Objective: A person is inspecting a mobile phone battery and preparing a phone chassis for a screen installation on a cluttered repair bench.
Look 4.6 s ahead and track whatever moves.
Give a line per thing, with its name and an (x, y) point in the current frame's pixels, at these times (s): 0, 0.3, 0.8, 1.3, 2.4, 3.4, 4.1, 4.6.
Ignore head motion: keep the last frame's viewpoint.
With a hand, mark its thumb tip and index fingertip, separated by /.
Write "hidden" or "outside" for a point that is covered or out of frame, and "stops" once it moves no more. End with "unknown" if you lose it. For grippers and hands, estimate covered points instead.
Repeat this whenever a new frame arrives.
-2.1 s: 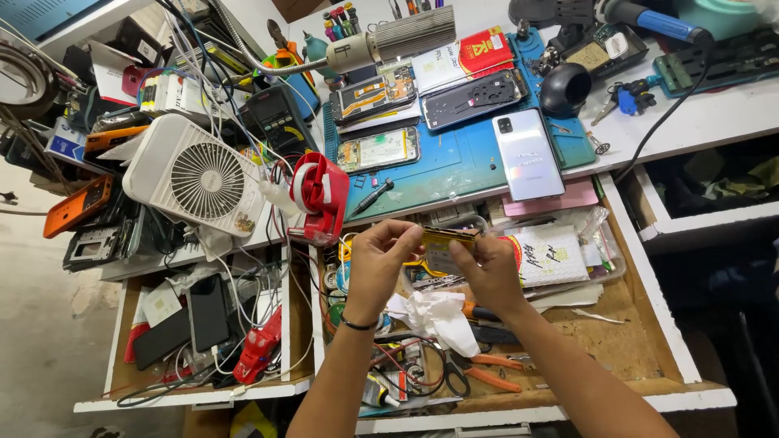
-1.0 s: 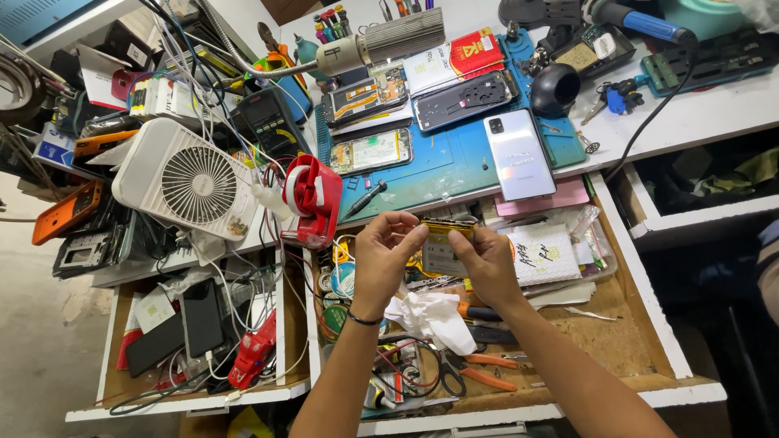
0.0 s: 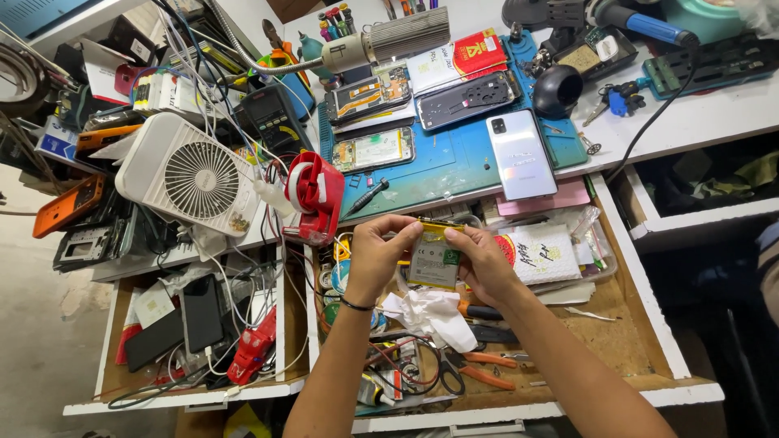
left hand: (421, 226)/(419, 222) (423, 227)/(420, 223) (423, 225)/(423, 222) (425, 227)/(424, 224) (417, 224)/(431, 227) (294, 217)/(294, 223) (289, 216)/(292, 222) (284, 228)/(286, 234)
right hand: (448, 231)/(436, 235) (451, 230)/(435, 231) (462, 221)/(438, 227) (445, 234)/(437, 236) (453, 229)/(447, 233) stops

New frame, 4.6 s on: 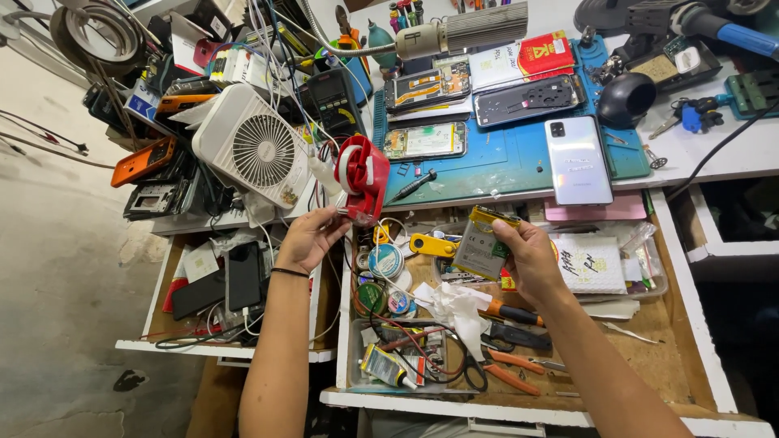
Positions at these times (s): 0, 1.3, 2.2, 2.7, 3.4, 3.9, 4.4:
left hand: (334, 206)/(335, 212) (335, 217)/(344, 220) (333, 217)/(335, 216) (344, 213)/(337, 209) (345, 219)/(333, 195) (443, 245)/(401, 208) (465, 236)/(420, 202)

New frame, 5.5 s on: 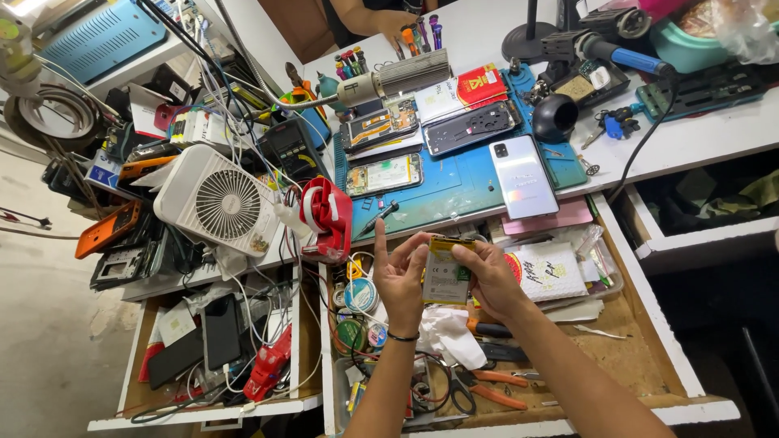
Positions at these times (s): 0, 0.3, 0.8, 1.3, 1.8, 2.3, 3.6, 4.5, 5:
left hand: (427, 249)/(375, 220) (430, 243)/(376, 219) (429, 251)/(380, 219) (404, 258)/(361, 228) (424, 243)/(372, 217) (415, 246)/(418, 236) (431, 245)/(429, 244) (433, 245)/(428, 244) (430, 248)/(436, 252)
right hand: (457, 248)/(448, 247) (458, 250)/(448, 247) (461, 247)/(450, 243) (453, 245)/(440, 243) (460, 254)/(448, 248) (458, 255)/(446, 252) (454, 249)/(440, 231) stops

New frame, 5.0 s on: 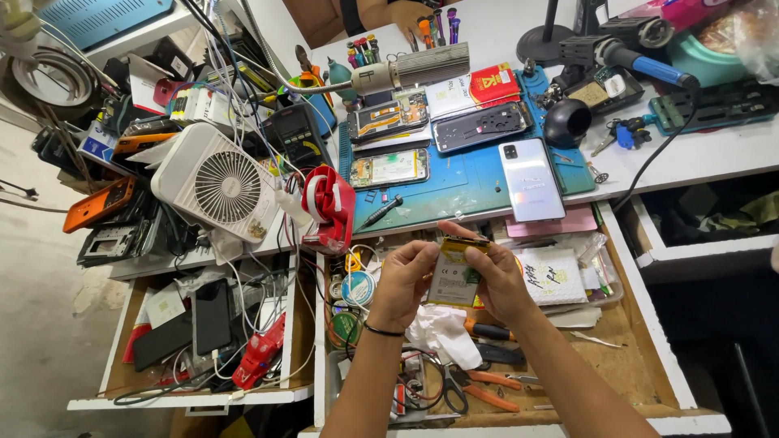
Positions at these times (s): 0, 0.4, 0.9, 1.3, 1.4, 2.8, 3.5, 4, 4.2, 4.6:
silver phone battery with yellow edges: (458, 270) (457, 272) (458, 264) (456, 265) (456, 265) (463, 243) (466, 242) (467, 240) (466, 240) (451, 235)
left hand: (438, 245)/(443, 249) (434, 248)/(439, 243) (417, 240)/(417, 237) (442, 244)/(442, 240) (443, 243)/(444, 241) (447, 247)/(442, 238) (451, 246)/(445, 237) (451, 244)/(445, 235) (451, 245)/(445, 235) (430, 234)/(431, 227)
right hand: (469, 253)/(450, 229) (467, 253)/(448, 231) (471, 248)/(456, 223) (468, 247)/(453, 224) (468, 247)/(453, 224) (486, 232)/(469, 229) (491, 233)/(471, 227) (494, 234)/(475, 223) (494, 236)/(478, 224) (509, 242)/(457, 225)

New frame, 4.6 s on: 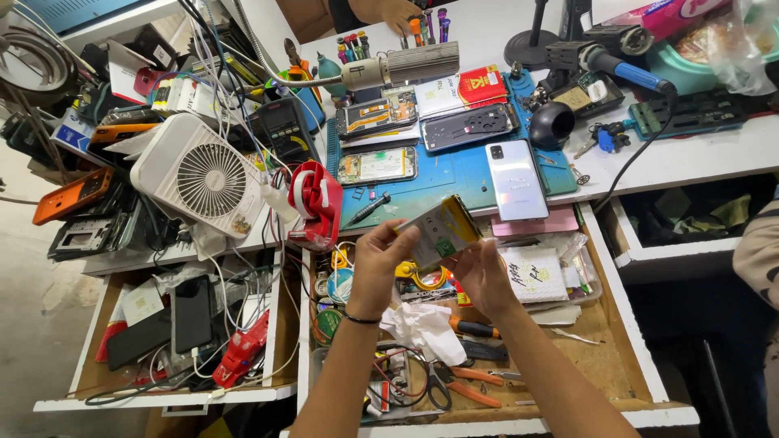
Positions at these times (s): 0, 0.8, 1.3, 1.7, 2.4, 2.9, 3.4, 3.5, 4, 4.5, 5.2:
silver phone battery with yellow edges: (439, 231) (419, 243) (421, 239) (444, 218) stops
left hand: (419, 231)/(419, 223) (416, 223)/(418, 217) (419, 219)/(417, 198) (296, 181)/(293, 178) (293, 223)/(296, 229) (292, 233)/(294, 238) (294, 241)/(300, 244) (289, 240)/(300, 244) (293, 237)/(288, 234) (301, 241)/(296, 233) (302, 244)/(299, 230)
right hand: (495, 239)/(444, 222) (442, 257)/(432, 245) (439, 254)/(432, 240) (458, 238)/(454, 225) (461, 238)/(458, 224) stops

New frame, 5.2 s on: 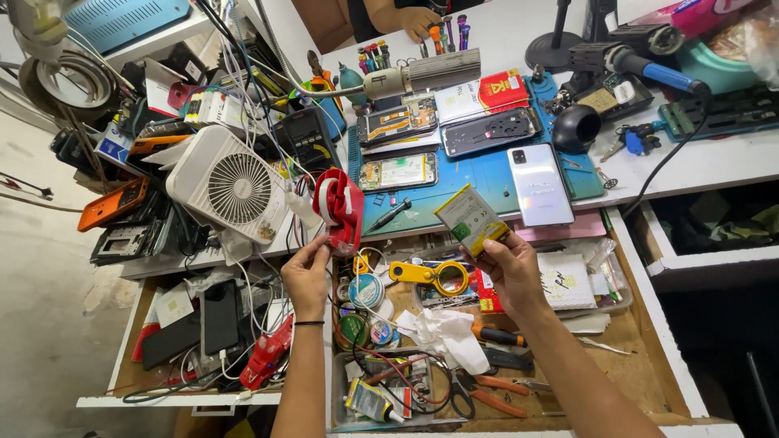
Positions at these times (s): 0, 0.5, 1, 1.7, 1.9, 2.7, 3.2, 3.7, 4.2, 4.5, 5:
left hand: (326, 249)/(323, 235) (323, 250)/(294, 226) (321, 248)/(288, 223) (325, 247)/(291, 227) (323, 248)/(288, 227) (430, 267)/(378, 223) (471, 260)/(415, 199) (467, 257)/(413, 193) (464, 259)/(414, 191) (468, 259)/(417, 187) (465, 256)/(416, 185)

